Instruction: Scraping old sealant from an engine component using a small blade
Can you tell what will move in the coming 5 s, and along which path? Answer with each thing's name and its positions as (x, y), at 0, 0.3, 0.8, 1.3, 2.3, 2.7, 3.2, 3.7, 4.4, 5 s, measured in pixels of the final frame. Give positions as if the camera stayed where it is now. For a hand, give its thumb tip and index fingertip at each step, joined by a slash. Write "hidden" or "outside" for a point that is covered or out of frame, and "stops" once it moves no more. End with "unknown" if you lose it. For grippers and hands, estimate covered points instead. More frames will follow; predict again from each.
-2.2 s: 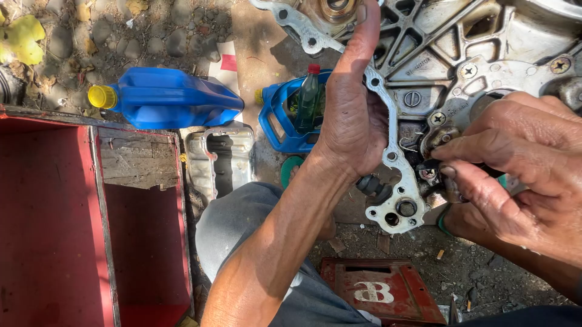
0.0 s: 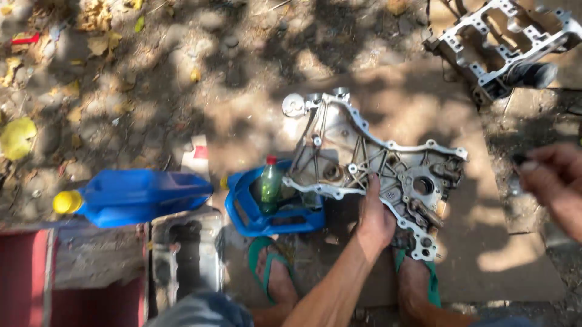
aluminum engine timing cover: (368, 163) (372, 167) (361, 162) (379, 174) (411, 170) (405, 174) stops
small scraper blade: (518, 161) (474, 173) (434, 195) (467, 197) (442, 181) (446, 177) (440, 177) (447, 181) (439, 177) (434, 181)
left hand: (372, 171)/(388, 172) (390, 170)/(397, 168) (381, 163)/(383, 165) (407, 174)/(416, 175) (409, 171)/(386, 143) (402, 190)/(379, 160) (391, 191)/(379, 162) (392, 194)/(378, 162) (397, 196)/(378, 159) (396, 194)/(375, 159)
right hand: (513, 169)/(514, 172) (479, 182)/(472, 187) (428, 199)/(433, 200) (452, 203)/(461, 200) (450, 184)/(447, 186) (445, 184)/(441, 188) (435, 182)/(431, 188) (443, 186)/(440, 188) (437, 179)/(432, 182) (433, 182)/(432, 190)

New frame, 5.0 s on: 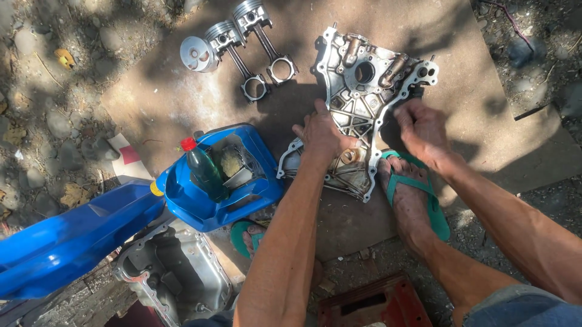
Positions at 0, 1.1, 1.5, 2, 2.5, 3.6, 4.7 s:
small scraper blade: (397, 108) (379, 129) (375, 134) (379, 131) (378, 150) (386, 161) (375, 164)
left hand: (357, 141)/(320, 105) (356, 139)/(322, 103) (347, 138)/(323, 108) (344, 138)/(322, 108) (348, 138)/(322, 106) (349, 144)/(318, 108) (333, 141)/(305, 103)
right hand: (395, 111)/(397, 118) (380, 131)/(386, 138) (377, 134)/(382, 139) (381, 135)/(387, 145) (380, 161)/(388, 163) (389, 168)/(392, 167) (380, 169)/(384, 175)

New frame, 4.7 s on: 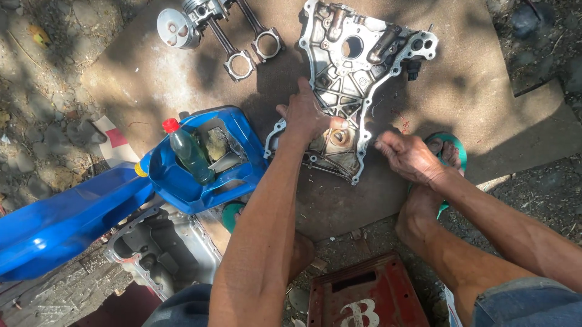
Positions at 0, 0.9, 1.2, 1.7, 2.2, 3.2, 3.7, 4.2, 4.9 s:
small scraper blade: (375, 144) (369, 144) (367, 153) (367, 152) (360, 175) (362, 173) (365, 187) (424, 57) (421, 48)
right hand: (380, 149)/(383, 155) (369, 152)/(375, 153) (369, 156)/(375, 164) (369, 153)/(378, 158) (367, 172)/(374, 177) (368, 170)/(367, 172) (373, 182)/(375, 186) (426, 60)/(424, 69) (424, 52)/(418, 59)

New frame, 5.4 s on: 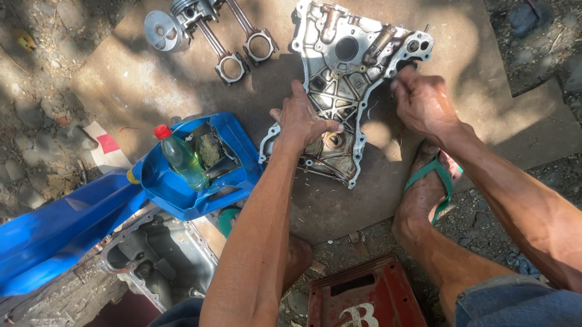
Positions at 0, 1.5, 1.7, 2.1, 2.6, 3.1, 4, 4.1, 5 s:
small scraper blade: (395, 79) (404, 60) (403, 63) (399, 68) (402, 63) (404, 59) (408, 54) (400, 67) (422, 67)
left hand: (341, 127)/(299, 86) (340, 131)/(308, 94) stops
right hand: (394, 84)/(395, 92) (409, 70)/(416, 76) (405, 64)/(412, 76) (402, 65)/(406, 75) (407, 67)/(408, 73) (411, 66)/(411, 72) (408, 61)/(413, 70) (404, 61)/(412, 72) (427, 68)/(426, 74)

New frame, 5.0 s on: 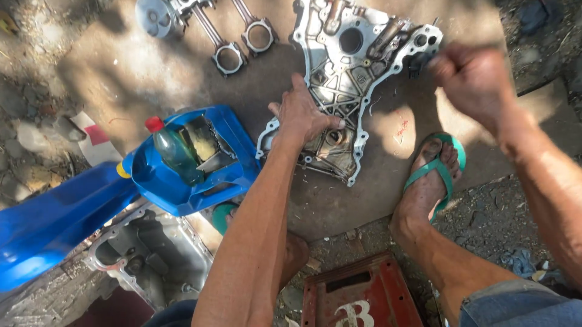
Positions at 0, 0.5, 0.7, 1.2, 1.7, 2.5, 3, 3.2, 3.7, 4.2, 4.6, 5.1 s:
small scraper blade: (431, 62) (433, 28) (428, 26) (432, 22) (440, 17) (450, 34) (444, 29) (446, 29) (438, 36) (470, 25) (441, 51) (438, 71)
right hand: (436, 63)/(435, 69) (442, 28)/(435, 28) (439, 27)/(431, 26) (444, 25)/(436, 23) (446, 13)/(457, 26) (457, 32)/(464, 31) (447, 38)/(445, 41) (447, 38)/(445, 39) (448, 46)/(442, 42) (471, 34)/(464, 26) (449, 51)/(447, 54) (452, 75)/(448, 75)

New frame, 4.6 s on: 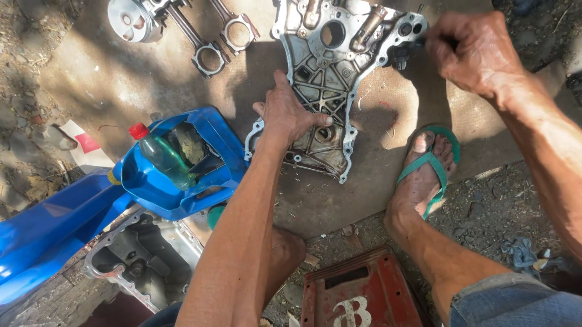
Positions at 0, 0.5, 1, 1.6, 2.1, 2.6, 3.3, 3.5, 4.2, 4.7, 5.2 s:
aluminum engine timing cover: (328, 83) (329, 86) (334, 103) (345, 111) stops
small scraper blade: (427, 38) (427, 60) (432, 40) (413, 34) (408, 28) (405, 33) (401, 32) (407, 25) (400, 28) stops
left hand: (329, 119)/(291, 81) (328, 120)/(291, 80) (355, 135)/(299, 110) (368, 138)/(323, 134) stops
right hand: (436, 37)/(435, 41) (441, 62)/(437, 62) (436, 46)/(430, 54) (413, 38)/(414, 49) (407, 36)/(405, 52) (407, 34)/(404, 47) (402, 33)/(404, 53) (405, 30)/(405, 49) (404, 30)/(401, 48) (400, 35)/(400, 51) (400, 34)/(409, 55)

